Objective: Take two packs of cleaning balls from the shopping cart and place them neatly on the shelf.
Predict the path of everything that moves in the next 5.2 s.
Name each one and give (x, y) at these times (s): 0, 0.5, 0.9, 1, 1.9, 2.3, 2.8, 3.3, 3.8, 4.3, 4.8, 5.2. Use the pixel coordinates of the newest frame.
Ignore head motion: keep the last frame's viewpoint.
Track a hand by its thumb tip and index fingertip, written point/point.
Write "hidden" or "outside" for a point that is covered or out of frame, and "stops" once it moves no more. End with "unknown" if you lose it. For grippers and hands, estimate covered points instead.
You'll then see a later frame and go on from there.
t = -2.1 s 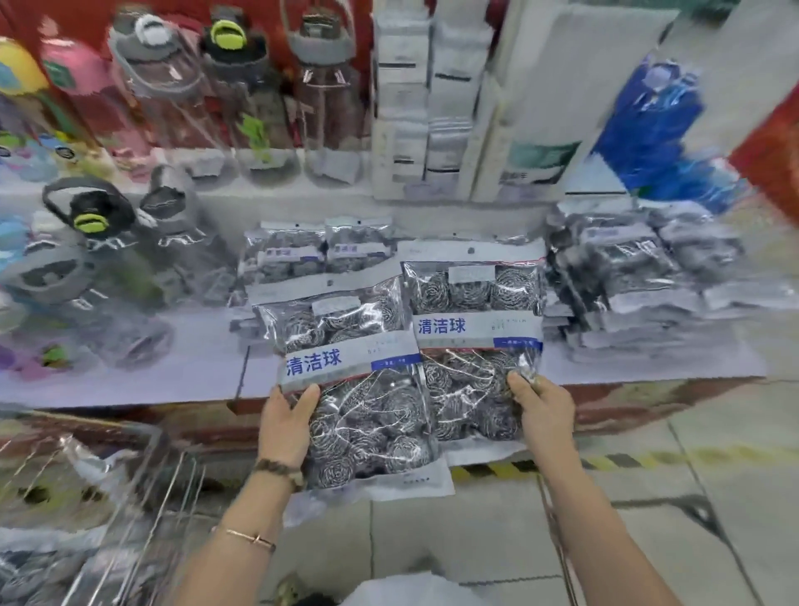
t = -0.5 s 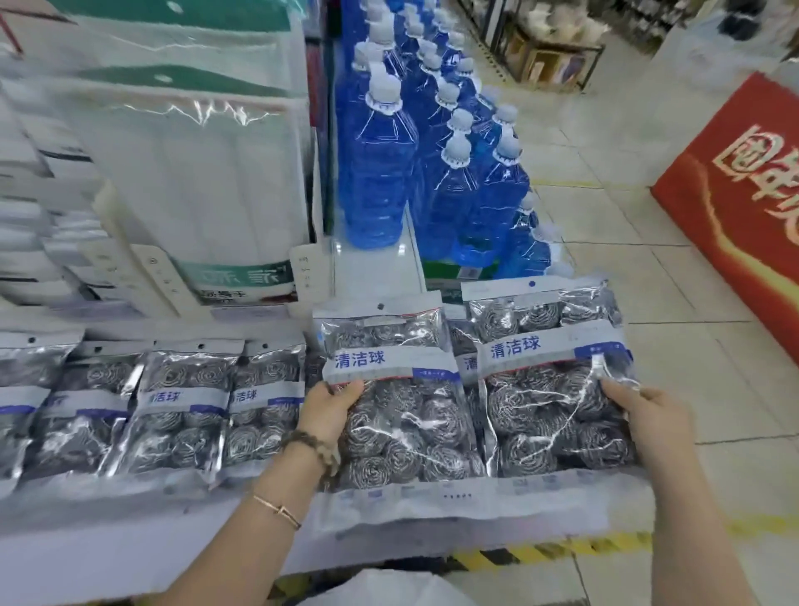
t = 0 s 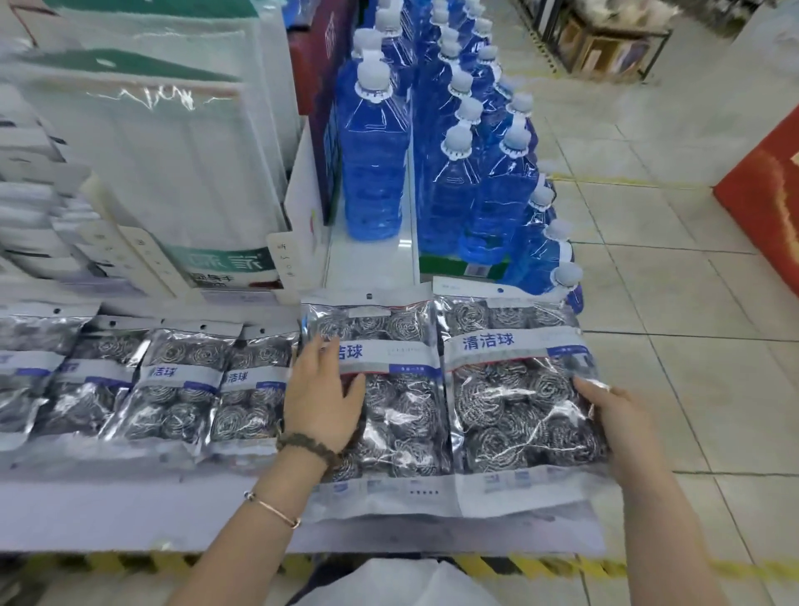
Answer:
pack of steel cleaning balls: (378, 402) (369, 402) (367, 404) (369, 404) (365, 404) (364, 406) (361, 406) (361, 406) hidden hidden hidden hidden
pack of steel cleaning balls: (519, 394) (496, 406) (503, 402) (504, 401) (503, 397) (504, 401) (509, 401) hidden hidden hidden hidden hidden
left hand: (361, 367)/(334, 331) (427, 386)/(396, 339) (434, 391)/(410, 342) (433, 392)/(411, 342) (439, 392)/(415, 342) (438, 392)/(415, 343) (353, 405)/(346, 375) outside outside outside outside outside
right hand: (568, 383)/(574, 389) (519, 383)/(552, 359) (461, 374)/(484, 335) (459, 372)/(482, 335) (452, 369)/(468, 329) (450, 372)/(466, 331) (396, 384)/(391, 355) outside/(54, 595) outside outside outside outside

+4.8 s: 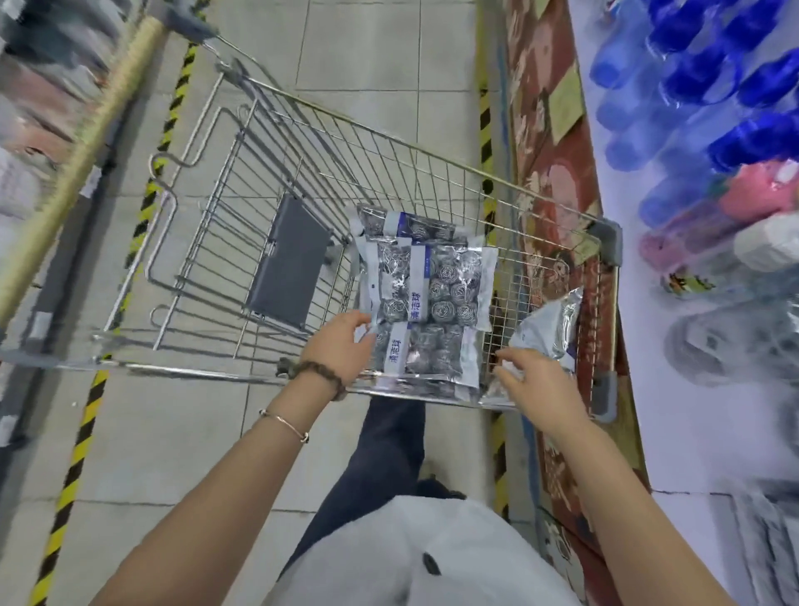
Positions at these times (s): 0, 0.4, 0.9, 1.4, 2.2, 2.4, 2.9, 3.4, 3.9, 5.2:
pack of steel cleaning balls: (422, 350) (422, 350) (412, 344) (407, 304) (428, 246) (412, 236) (362, 276) (352, 284) (363, 260) (597, 454)
pack of steel cleaning balls: (428, 285) (428, 285) (428, 285) (428, 285) (438, 287) (441, 287) (447, 289) (438, 319) (452, 273) outside
left hand: (369, 327)/(368, 313) (359, 342)/(342, 333) (356, 349)/(345, 353) (382, 284)/(381, 287) (334, 159)/(371, 187) (405, 255)/(388, 247) (363, 283)/(348, 299) (356, 295)/(344, 296) (361, 283)/(349, 277) (609, 434)/(591, 399)
right hand: (497, 364)/(495, 344) (473, 323)/(474, 315) (464, 327)/(464, 324) (447, 293)/(448, 274) (464, 218)/(462, 218) (445, 202)/(443, 204) (428, 269)/(439, 247) (436, 296)/(437, 287) (468, 267)/(478, 259) outside

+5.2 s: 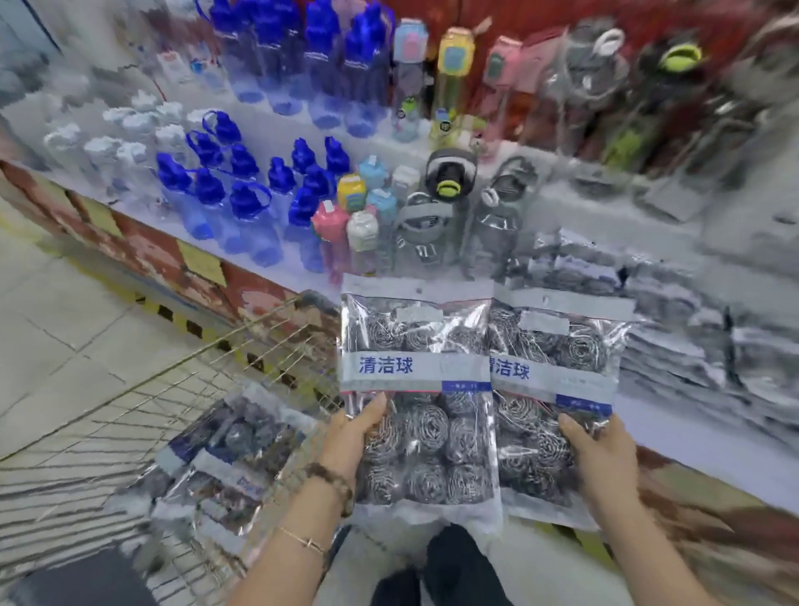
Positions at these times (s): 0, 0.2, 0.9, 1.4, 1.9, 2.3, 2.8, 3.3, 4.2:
pack of steel cleaning balls: (418, 400) (536, 421) outside outside outside outside outside outside outside
pack of steel cleaning balls: (549, 402) (672, 455) outside outside outside outside outside outside outside
left hand: (391, 389)/(376, 385) (492, 400)/(477, 381) outside outside outside outside outside outside outside
right hand: (558, 415)/(567, 400) (677, 476)/(701, 467) outside outside outside outside outside outside outside

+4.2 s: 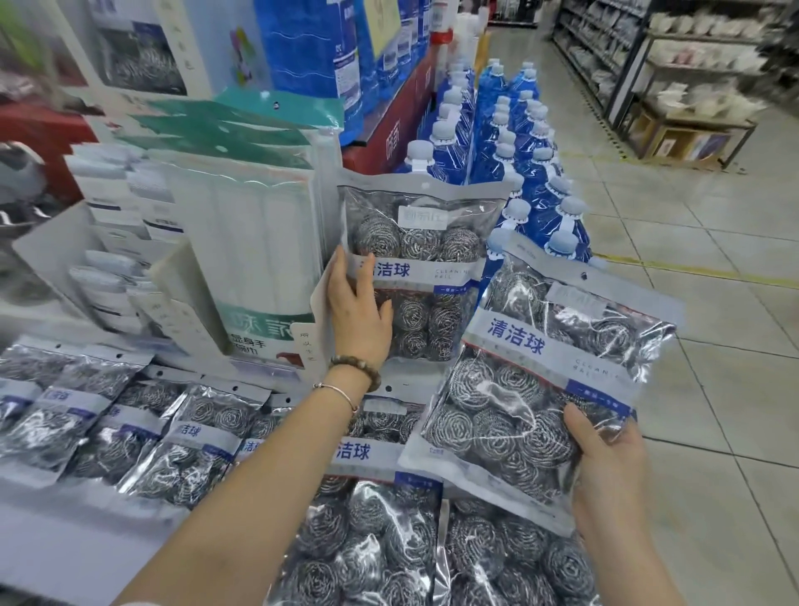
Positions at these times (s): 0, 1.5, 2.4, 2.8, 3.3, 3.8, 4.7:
pack of steel cleaning balls: (418, 275) (386, 180) (386, 180) hidden hidden hidden hidden
pack of steel cleaning balls: (543, 381) (411, 291) (410, 287) (403, 285) (403, 285) hidden hidden
left hand: (387, 299)/(368, 253) (392, 349)/(356, 295) (379, 356)/(353, 301) (349, 413)/(331, 369) outside/(143, 603) outside outside
right hand: (562, 409)/(580, 390) (421, 326)/(479, 287) (434, 329)/(484, 290) (437, 378)/(456, 337) (246, 595)/(238, 530) outside outside

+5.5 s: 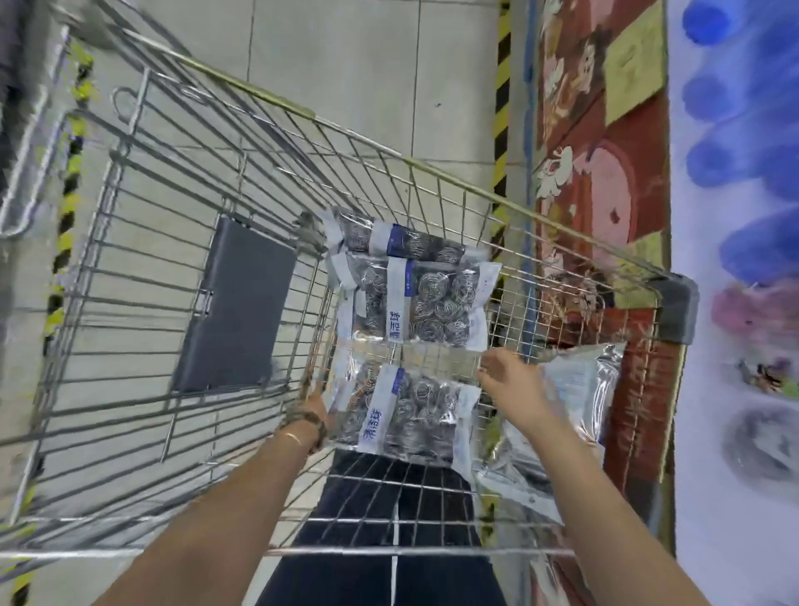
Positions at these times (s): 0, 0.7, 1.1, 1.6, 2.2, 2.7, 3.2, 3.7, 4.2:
pack of steel cleaning balls: (402, 412) (401, 399) (436, 360) (506, 355) (512, 349) (532, 346) (615, 413) outside outside
pack of steel cleaning balls: (418, 302) (418, 302) (418, 302) (411, 302) (393, 329) (401, 323) (408, 344) (570, 489) outside
left hand: (331, 408)/(316, 390) (352, 394)/(334, 379) (404, 346)/(390, 342) (402, 284)/(396, 262) (380, 300)/(350, 305) (398, 277)/(376, 290) (494, 267)/(453, 284) outside/(728, 547) outside
right hand: (480, 374)/(482, 356) (447, 372)/(453, 346) (460, 367)/(480, 303) (524, 380)/(531, 365) (513, 369)/(525, 359) (537, 369)/(551, 358) (694, 481)/(679, 431) outside outside

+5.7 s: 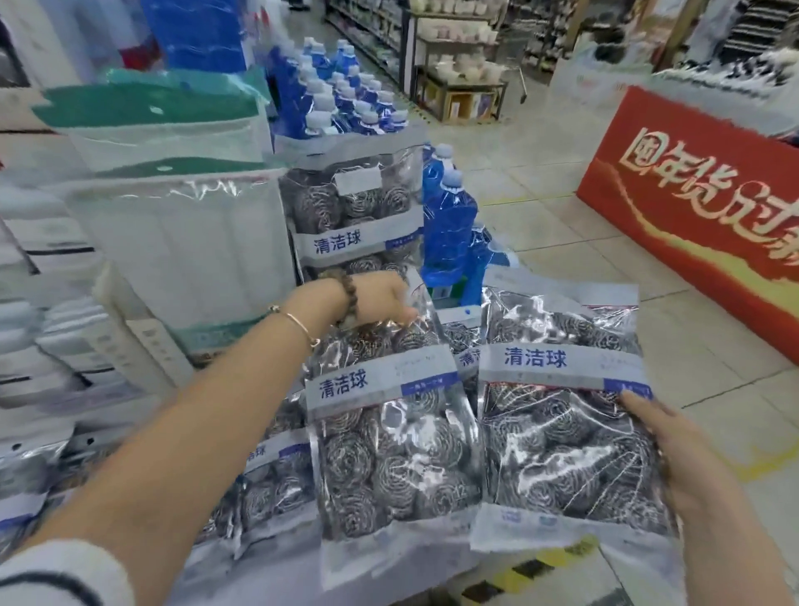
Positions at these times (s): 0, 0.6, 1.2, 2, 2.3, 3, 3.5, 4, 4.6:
pack of steel cleaning balls: (568, 419) (531, 366) (530, 371) (540, 364) (540, 362) (544, 373) (549, 364) hidden hidden
pack of steel cleaning balls: (393, 431) (393, 414) (403, 420) (400, 422) (394, 420) (396, 420) (394, 412) (394, 412) hidden
left hand: (421, 309)/(397, 319) (431, 309)/(409, 283) (457, 383)/(411, 341) (461, 381)/(418, 341) (458, 381)/(419, 340) (457, 383)/(418, 345) (399, 427)/(373, 404) outside unknown
right hand: (619, 398)/(609, 389) (546, 329)/(543, 333) (543, 351)/(541, 335) (488, 372)/(477, 319) (487, 383)/(476, 329) (474, 385)/(472, 335) (445, 411)/(420, 363) outside outside

